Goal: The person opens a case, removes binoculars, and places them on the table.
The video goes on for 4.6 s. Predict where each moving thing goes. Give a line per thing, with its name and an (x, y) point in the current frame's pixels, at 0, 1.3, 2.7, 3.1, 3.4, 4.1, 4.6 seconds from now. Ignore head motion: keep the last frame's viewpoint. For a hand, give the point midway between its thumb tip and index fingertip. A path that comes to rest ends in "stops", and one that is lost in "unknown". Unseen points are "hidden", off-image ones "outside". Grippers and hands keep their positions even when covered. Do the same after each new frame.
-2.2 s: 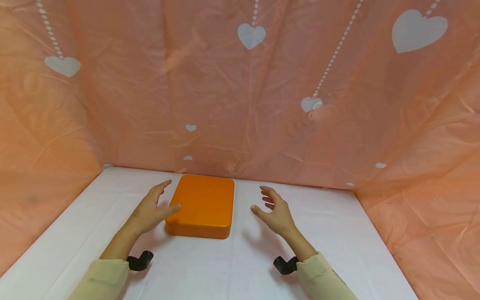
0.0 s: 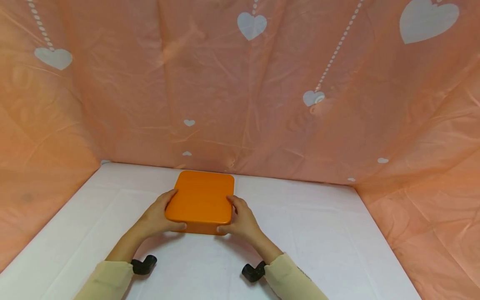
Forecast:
orange case lid: (201, 197) (201, 196) (200, 196) (201, 196) (202, 193) (202, 191) (206, 188)
left hand: (178, 207) (177, 206) (177, 205) (178, 205) (178, 203) (179, 201) (182, 198)
right hand: (219, 212) (219, 213) (219, 211) (219, 211) (220, 207) (221, 207) (225, 203)

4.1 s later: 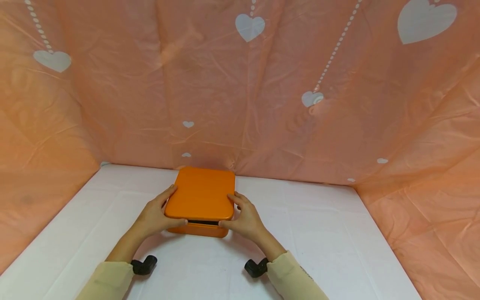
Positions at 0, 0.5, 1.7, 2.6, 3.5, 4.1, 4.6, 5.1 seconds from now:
orange case lid: (202, 193) (205, 189) (227, 187) (246, 189) (263, 195) (272, 200) (277, 203) (280, 209)
left hand: (178, 202) (182, 199) (200, 200) (220, 201) (239, 208) (249, 213) (254, 215) (258, 219)
right hand: (220, 208) (225, 205) (247, 203) (267, 205) (285, 211) (292, 217) (298, 220) (299, 225)

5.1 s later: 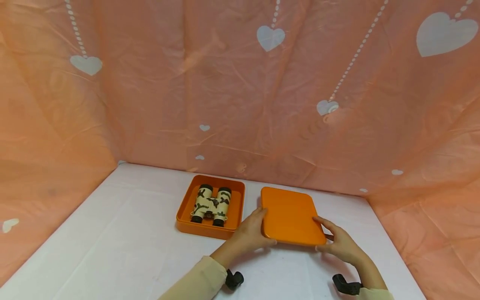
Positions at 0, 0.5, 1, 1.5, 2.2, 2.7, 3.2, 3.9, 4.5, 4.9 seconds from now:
left hand: (268, 224) (266, 231) (265, 233) (265, 234) (271, 226) (249, 212) (228, 205) (215, 206) (211, 210) (210, 209)
right hand: (310, 232) (308, 237) (306, 241) (305, 242) (298, 221) (286, 212) (268, 209) (241, 213) (237, 216) (236, 217)

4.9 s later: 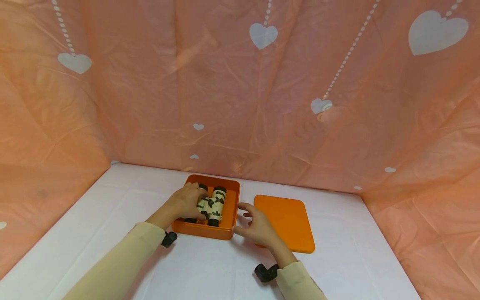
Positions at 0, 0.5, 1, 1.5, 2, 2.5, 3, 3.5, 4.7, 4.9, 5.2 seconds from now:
camouflage binoculars: (206, 204) (206, 204) (206, 205) (206, 205) (205, 201) (201, 195) (191, 189) (175, 188) (146, 202) (146, 205) (147, 207)
left hand: (205, 208) (205, 209) (205, 209) (204, 209) (204, 205) (199, 198) (189, 193) (172, 193) (143, 205) (144, 209) (145, 211)

